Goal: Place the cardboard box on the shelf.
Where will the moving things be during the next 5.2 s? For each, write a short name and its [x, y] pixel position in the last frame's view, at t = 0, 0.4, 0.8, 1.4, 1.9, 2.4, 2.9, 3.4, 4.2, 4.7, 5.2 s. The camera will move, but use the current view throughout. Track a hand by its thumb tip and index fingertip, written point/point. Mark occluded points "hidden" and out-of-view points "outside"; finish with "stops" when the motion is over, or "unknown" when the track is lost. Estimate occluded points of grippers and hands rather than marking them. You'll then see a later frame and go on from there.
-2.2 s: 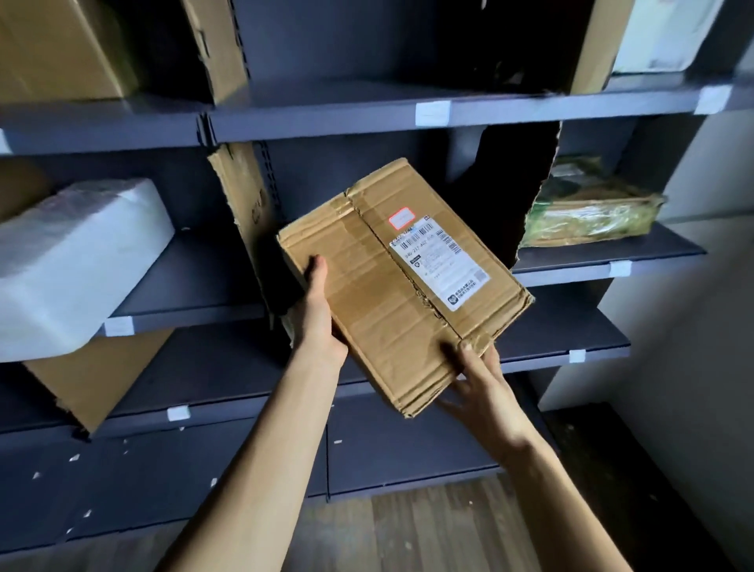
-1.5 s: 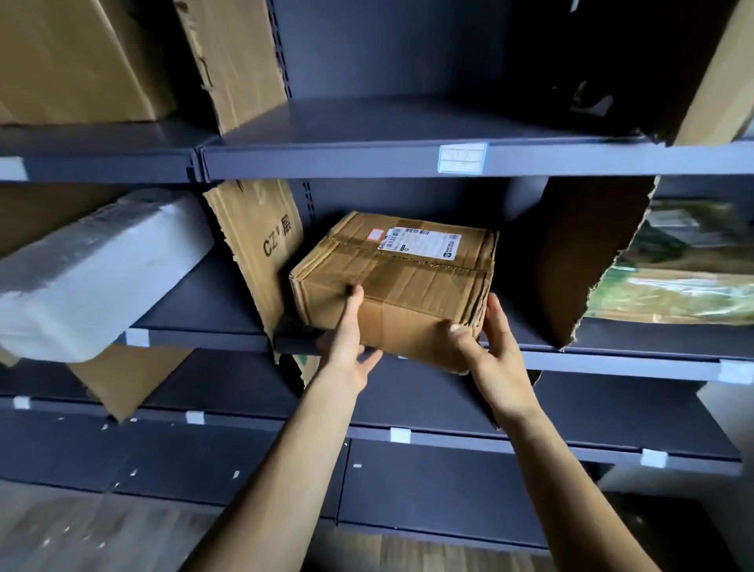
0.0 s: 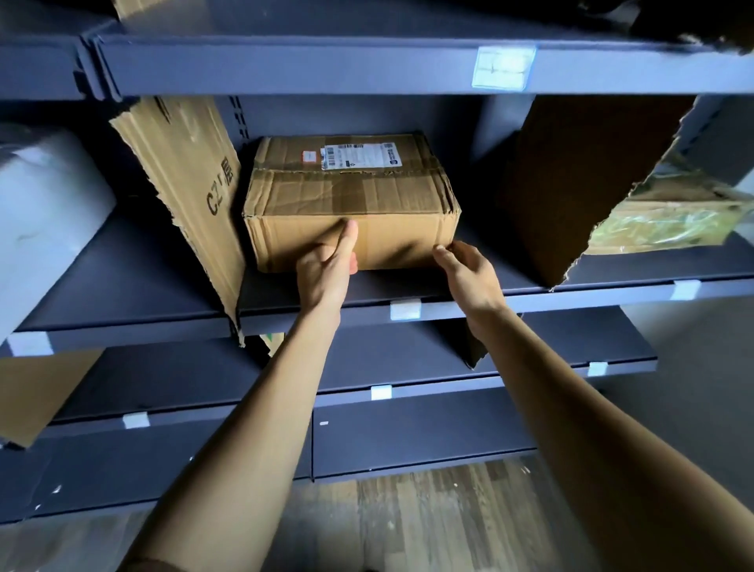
left hand: [348, 221]/[357, 264] [400, 274]/[403, 295] [738, 530]/outside outside outside outside outside outside unknown
right hand: [436, 249]/[438, 249] [522, 304]/[506, 307] outside outside outside outside outside outside unknown

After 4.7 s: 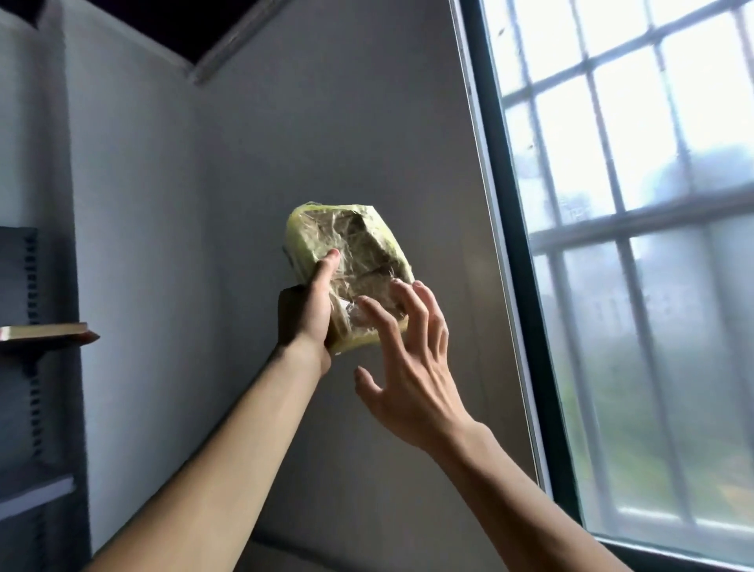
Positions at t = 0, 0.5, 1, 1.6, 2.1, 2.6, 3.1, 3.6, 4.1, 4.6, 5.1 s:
small box wrapped in yellowish tape: [350, 274] [386, 244] [396, 260] [365, 372] [383, 328] [370, 311] [359, 314] [369, 404] [370, 390] [375, 417] outside
left hand: [344, 251]/[356, 274] [328, 233]/[365, 242] [338, 261]/[354, 280] [354, 353]/[327, 297] [331, 320]/[313, 323] [348, 351]/[338, 360] [350, 361]/[327, 360] [367, 380]/[350, 331] [328, 320]/[312, 299] [341, 360]/[344, 356] outside
right hand: [362, 370]/[368, 297] [373, 331]/[415, 266] [422, 301]/[411, 287] [360, 348]/[385, 292] [446, 319]/[464, 309] [403, 337]/[417, 300] [392, 348]/[412, 303] [381, 380]/[408, 306] [396, 356]/[389, 324] [407, 382]/[402, 351] outside

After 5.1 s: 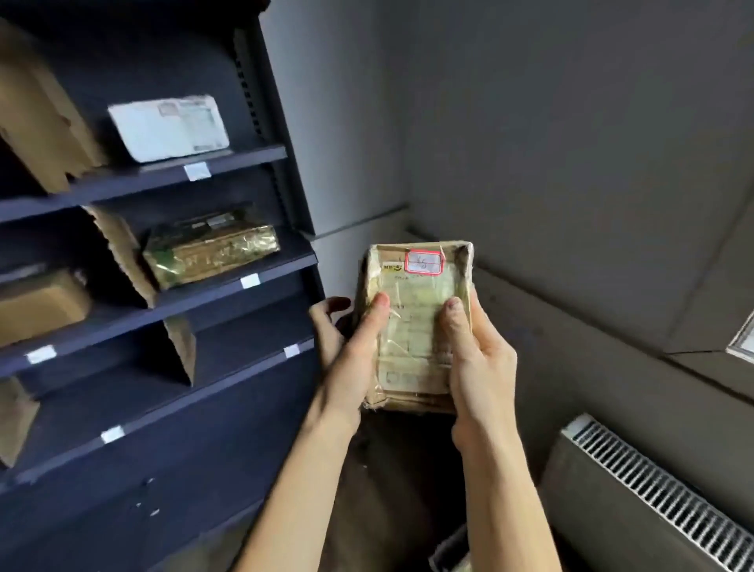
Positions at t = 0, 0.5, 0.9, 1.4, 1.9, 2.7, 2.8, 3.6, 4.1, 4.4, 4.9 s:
small box wrapped in yellowish tape: [416, 327] [80, 439] outside outside outside outside outside outside outside outside hidden
left hand: [389, 299]/[358, 297] outside outside outside outside outside outside outside unknown
right hand: [448, 302]/[456, 279] [87, 406]/[122, 367] outside outside outside outside outside outside outside outside unknown

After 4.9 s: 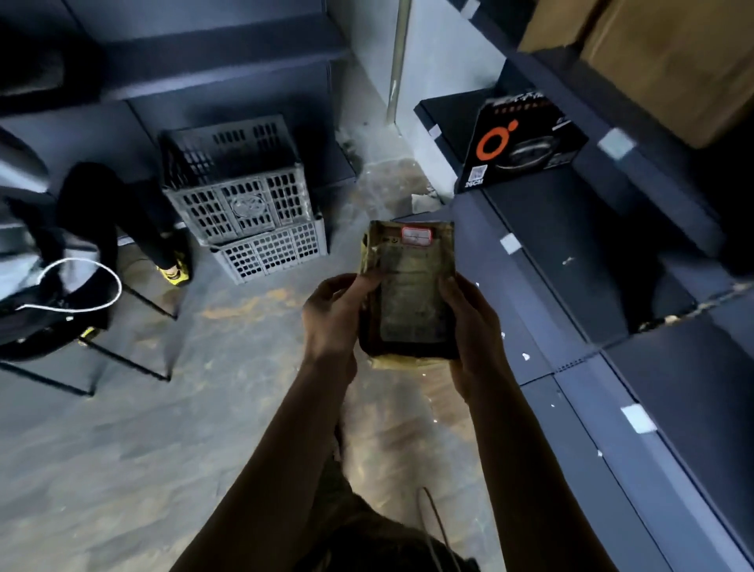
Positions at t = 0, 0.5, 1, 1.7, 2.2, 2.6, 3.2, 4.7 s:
small box wrapped in yellowish tape: [409, 291] [368, 145] [416, 90] [454, 100] [466, 101] [467, 100] [467, 100] hidden
left hand: [380, 276]/[371, 280] [346, 117]/[336, 135] [402, 70]/[400, 84] [443, 101]/[438, 122] [465, 100]/[461, 106] [442, 108]/[444, 109] [462, 98]/[462, 96] outside
right hand: [442, 282]/[434, 272] [390, 123]/[393, 132] [433, 76]/[433, 82] [462, 93]/[466, 102] [450, 108]/[453, 120] [448, 113]/[447, 113] [469, 112]/[467, 110] outside

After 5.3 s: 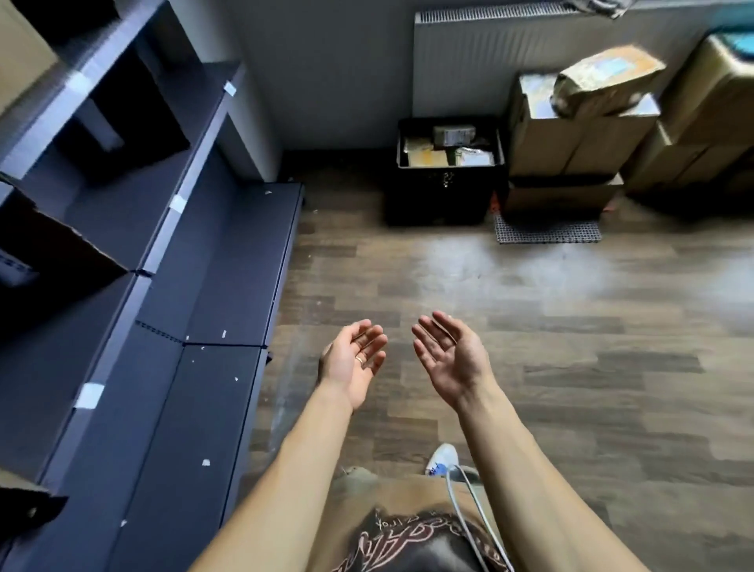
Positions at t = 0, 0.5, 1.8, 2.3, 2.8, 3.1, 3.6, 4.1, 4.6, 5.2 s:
oblong cardboard box with yellow-green tape stripe: [454, 136] [454, 136] [454, 136] [454, 136] [454, 133] [456, 105] outside outside outside outside
left hand: [360, 325]/[372, 324] [402, 179]/[411, 177] [428, 68]/[432, 71] [432, 108]/[433, 113] [443, 119]/[435, 133] [438, 91]/[434, 96] outside outside outside outside
right hand: [438, 319]/[428, 313] [465, 183]/[457, 185] [456, 74]/[452, 82] [457, 119]/[454, 120] [464, 129]/[471, 132] [468, 100]/[475, 103] outside outside outside outside

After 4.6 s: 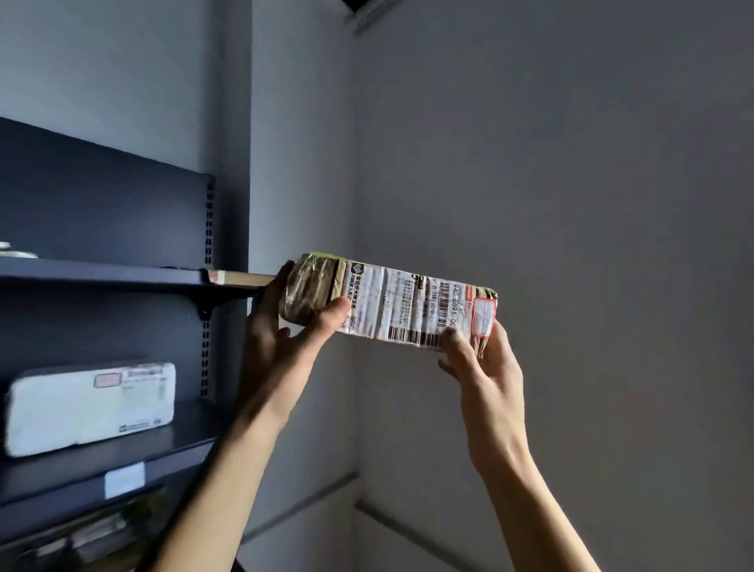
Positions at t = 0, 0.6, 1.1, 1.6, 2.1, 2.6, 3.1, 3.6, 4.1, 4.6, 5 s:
oblong cardboard box with yellow-green tape stripe: [391, 304] [388, 357] [411, 373] [459, 392] [468, 443] [450, 452] [403, 437] outside outside outside outside
left hand: [342, 307]/[315, 265] [347, 375]/[342, 355] [371, 345]/[352, 330] [423, 361]/[393, 350] [463, 495]/[433, 487] [455, 491]/[413, 494] [403, 397]/[405, 400] [386, 523]/[413, 536] [367, 568]/[410, 571] outside outside
right hand: [450, 329]/[455, 301] [448, 383]/[470, 326] [472, 421]/[476, 403] [524, 440]/[537, 411] [477, 405]/[485, 370] [457, 420]/[466, 376] [423, 507]/[410, 434] outside/[434, 563] outside outside outside

